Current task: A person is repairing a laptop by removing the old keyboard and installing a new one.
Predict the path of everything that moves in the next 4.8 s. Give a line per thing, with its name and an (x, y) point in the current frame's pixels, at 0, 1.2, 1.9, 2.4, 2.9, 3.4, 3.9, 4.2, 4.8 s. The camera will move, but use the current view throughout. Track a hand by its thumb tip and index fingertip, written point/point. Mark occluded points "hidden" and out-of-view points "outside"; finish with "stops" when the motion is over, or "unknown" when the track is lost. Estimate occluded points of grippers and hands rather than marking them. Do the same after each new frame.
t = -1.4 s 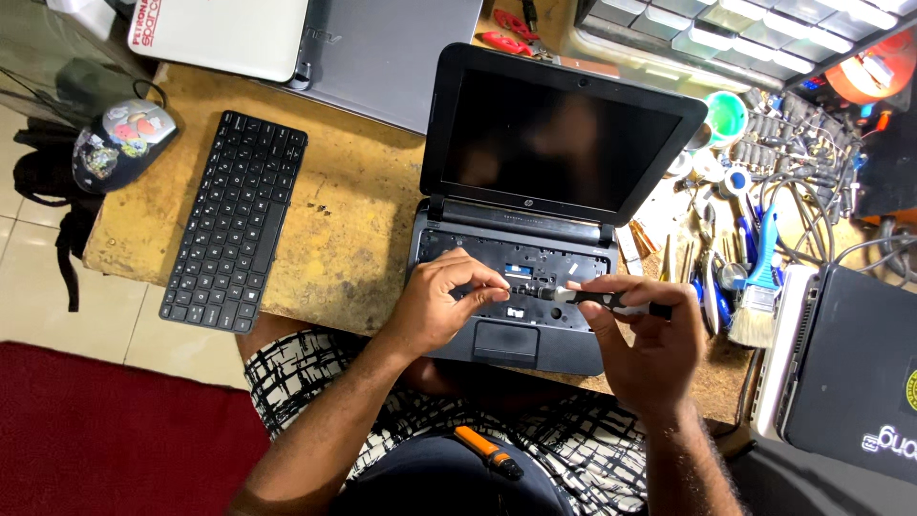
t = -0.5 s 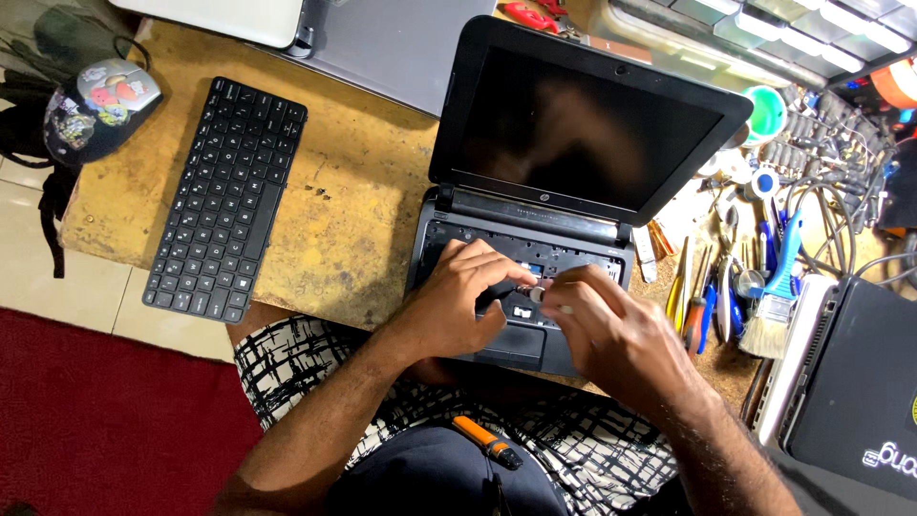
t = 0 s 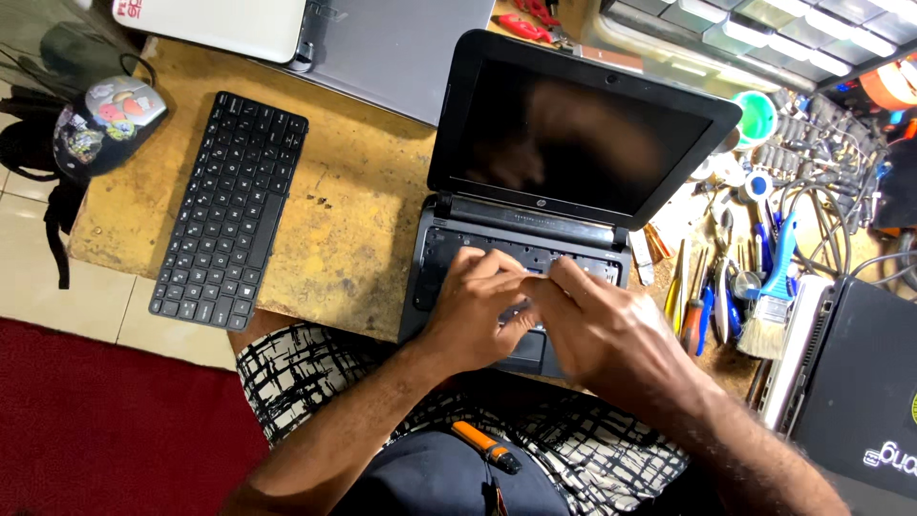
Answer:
silver and black precision screwdriver: hidden (556, 291) (642, 283) (636, 289) (607, 269) (590, 266) hidden hidden hidden
left hand: (541, 308)/(532, 304) (317, 199)/(315, 193) (547, 279)/(537, 275) (538, 267)/(537, 269) (530, 279)/(560, 257) (524, 276)/(555, 258) (571, 273)/(577, 260) (394, 236)/(407, 224) (326, 194)/(327, 198)
right hand: (535, 311)/(534, 308) (550, 308)/(537, 271) (641, 286)/(700, 258) (621, 292)/(669, 270) (600, 276)/(603, 251) (580, 274)/(575, 253) (576, 259)/(574, 248) (578, 269)/(591, 261) (568, 265)/(572, 236)

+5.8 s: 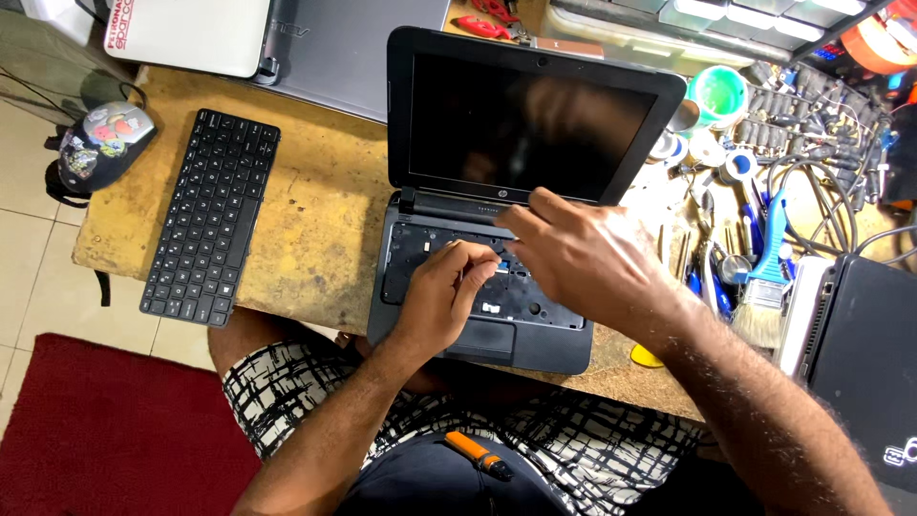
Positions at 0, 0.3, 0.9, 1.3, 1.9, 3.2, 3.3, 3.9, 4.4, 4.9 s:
silver and black precision screwdriver: hidden hidden (556, 223) (648, 251) (660, 261) hidden hidden hidden hidden hidden
left hand: (489, 261)/(495, 264) (484, 257)/(492, 259) (497, 260)/(490, 270) (552, 272)/(553, 261) (569, 267)/(574, 267) (629, 252)/(619, 241) (620, 257)/(612, 233) (630, 241)/(615, 179) (621, 260)/(610, 240) (499, 244)/(500, 223)
right hand: (513, 248)/(516, 231) (517, 244)/(504, 226) (539, 241)/(535, 209) (643, 262)/(686, 235) (638, 268)/(663, 245) (621, 245)/(618, 228) (616, 241)/(623, 228) (648, 242)/(616, 220) (615, 243)/(613, 227) (619, 240)/(623, 231)

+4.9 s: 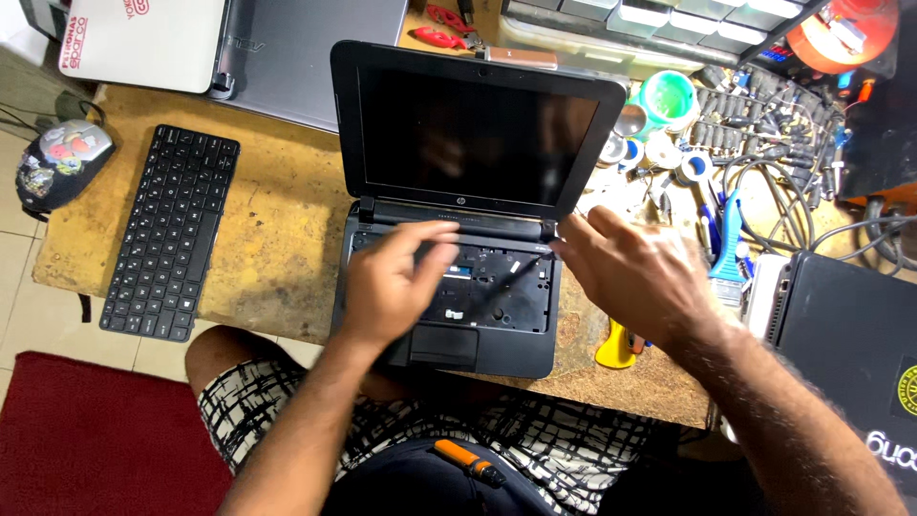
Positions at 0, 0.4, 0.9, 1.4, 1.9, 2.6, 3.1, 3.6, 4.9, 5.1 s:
silver and black precision screwdriver: hidden (573, 252) (573, 247) (633, 260) (629, 286) (599, 285) (573, 283) hidden (575, 282) (571, 282)
left hand: (450, 252)/(451, 230) (260, 236)/(249, 218) (261, 225)/(256, 219) (420, 259)/(426, 272) (537, 282)/(537, 279) (537, 309)/(554, 277) (568, 299)/(560, 269) (564, 289)/(574, 270) (252, 218)/(256, 221) (323, 226)/(329, 232)
right hand: (566, 244)/(572, 235) (562, 261)/(565, 225) (572, 257)/(560, 225) (617, 256)/(665, 226) (621, 291)/(673, 278) (579, 292)/(587, 278) (550, 288)/(580, 274) (568, 279)/(555, 253) (571, 290)/(565, 257) (561, 292)/(553, 256)

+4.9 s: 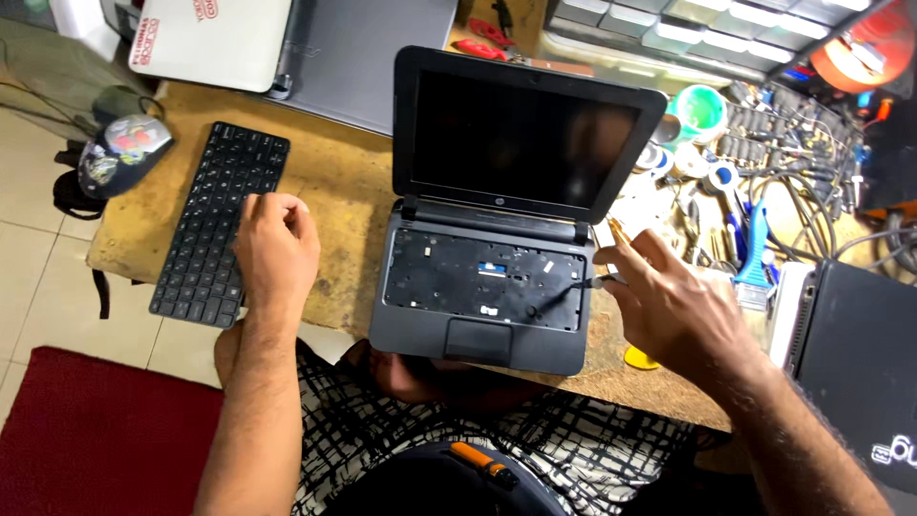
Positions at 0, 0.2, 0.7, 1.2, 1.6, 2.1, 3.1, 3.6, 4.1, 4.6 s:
silver and black precision screwdriver: (609, 280) (606, 279) (619, 273) (669, 275) (661, 281) (634, 281) hidden hidden (608, 285) (611, 281)
left hand: (295, 212)/(299, 214) (368, 220)/(372, 226) (576, 272)/(575, 273) (573, 278)/(575, 275) (574, 279)/(582, 281) (557, 286)/(597, 276) (619, 285)/(602, 277) (602, 281)/(603, 272) (488, 255)/(498, 240) (395, 251)/(405, 240)
right hand: (605, 287)/(599, 255) (596, 288)/(588, 254) (606, 277)/(600, 239) (663, 281)/(707, 254) (645, 290)/(689, 269) (623, 290)/(624, 269) (609, 292)/(599, 257) (597, 288)/(594, 258) (606, 282)/(601, 259) (613, 293)/(611, 273)

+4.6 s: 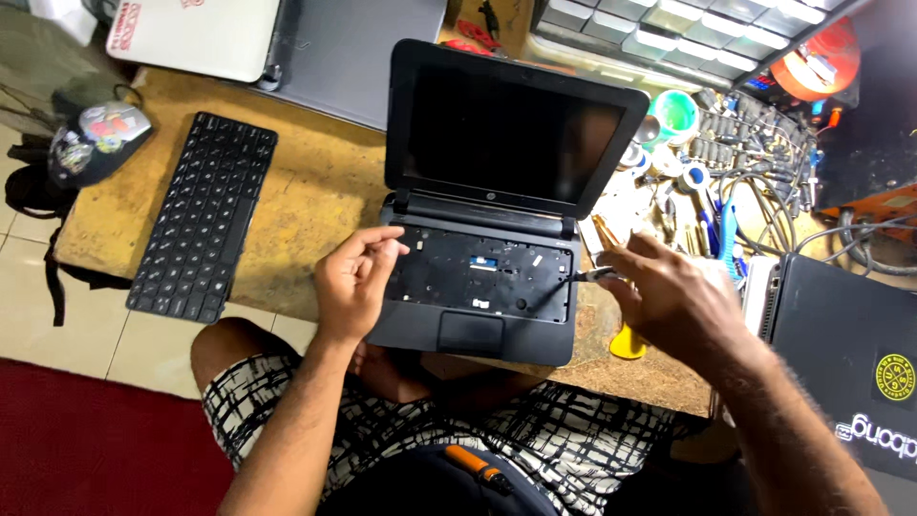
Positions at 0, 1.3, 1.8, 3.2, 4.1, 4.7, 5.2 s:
black laptop keyboard: (203, 216) (224, 232) (489, 246) (488, 206) (486, 204) stops
silver and black precision screwdriver: (602, 272) (325, 211) stops
left hand: (392, 245)/(401, 234) (238, 329)/(147, 264) (436, 334)/(422, 235) (430, 249)/(452, 204) (472, 257)/(479, 255) (467, 261)/(477, 256) (465, 263)/(476, 260)
right hand: (603, 284)/(600, 265) (493, 291)/(495, 272) (508, 290)/(519, 244) (497, 262)/(496, 253) stops

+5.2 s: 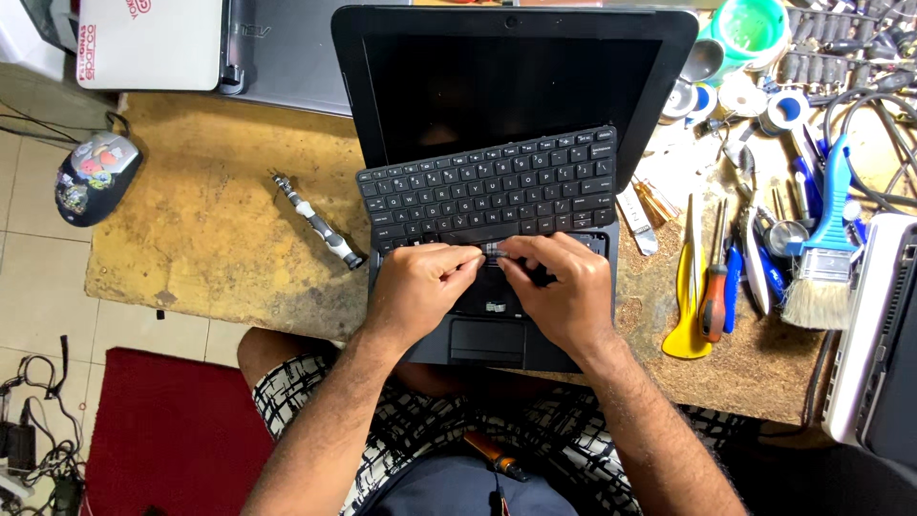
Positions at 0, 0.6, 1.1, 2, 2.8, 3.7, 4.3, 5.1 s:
black laptop keyboard: (489, 188) (490, 190) (488, 193) (481, 195) (484, 198) (492, 220) (490, 270) (486, 277)
left hand: (475, 261)/(487, 255) (476, 261)/(487, 259) (476, 262)/(484, 262) (465, 263)/(475, 257) (477, 265)/(486, 259) (397, 229)/(373, 189) (400, 272)/(378, 217) (397, 278)/(384, 237)
right hand: (505, 257)/(503, 244) (512, 261)/(503, 247) (518, 269)/(517, 231) (508, 262)/(504, 224) (507, 261)/(512, 225) (577, 228)/(627, 190) (571, 286)/(594, 221) (566, 298)/(576, 245)

